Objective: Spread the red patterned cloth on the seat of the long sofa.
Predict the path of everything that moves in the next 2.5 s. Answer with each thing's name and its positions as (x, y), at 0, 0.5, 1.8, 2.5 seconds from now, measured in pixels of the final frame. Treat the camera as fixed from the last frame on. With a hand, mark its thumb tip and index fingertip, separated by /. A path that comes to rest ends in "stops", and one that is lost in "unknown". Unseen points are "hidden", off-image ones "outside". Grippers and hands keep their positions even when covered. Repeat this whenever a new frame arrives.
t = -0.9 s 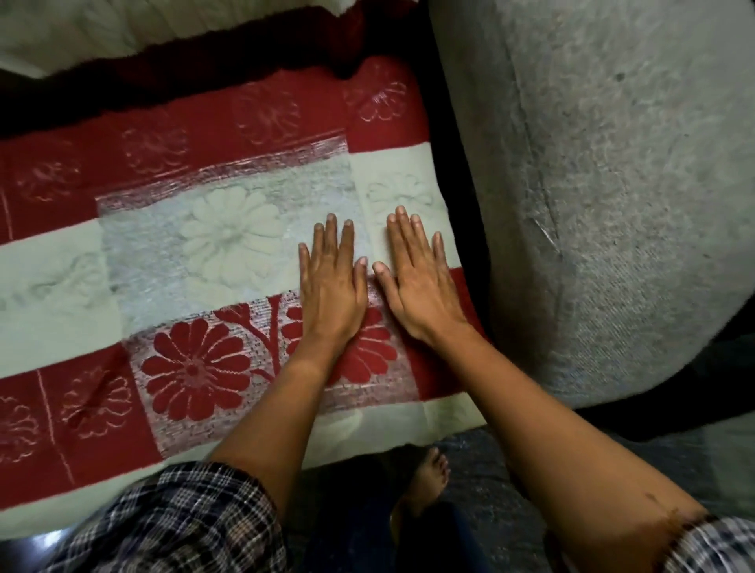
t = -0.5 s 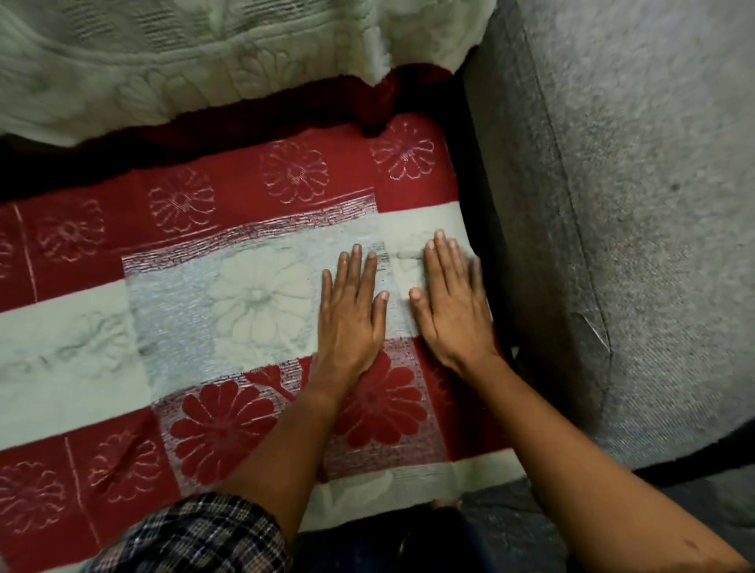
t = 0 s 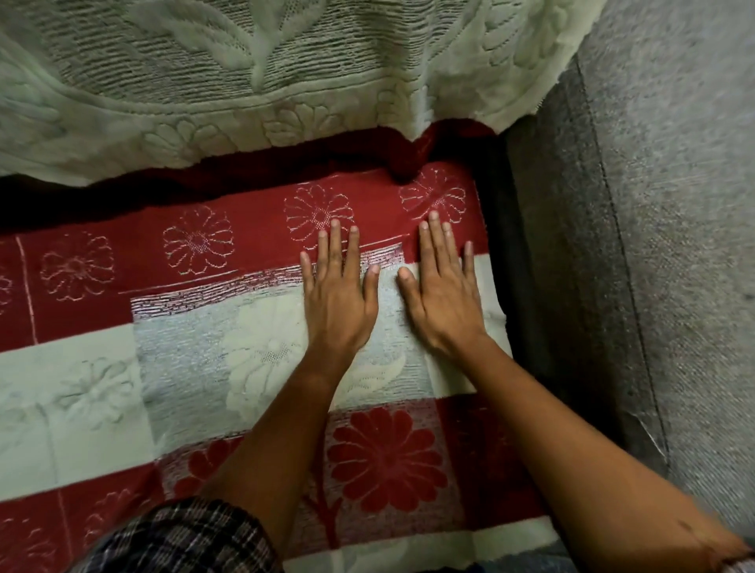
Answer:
red and white floral patterned cloth: (275, 352) (274, 344) (279, 356) (314, 430)
left hand: (373, 262)/(348, 220) (353, 222)/(329, 181) (424, 400)/(393, 358) (495, 497)/(467, 462)
right hand: (402, 265)/(424, 218) (380, 218)/(396, 174) (452, 430)/(466, 378) (523, 536)/(519, 493)

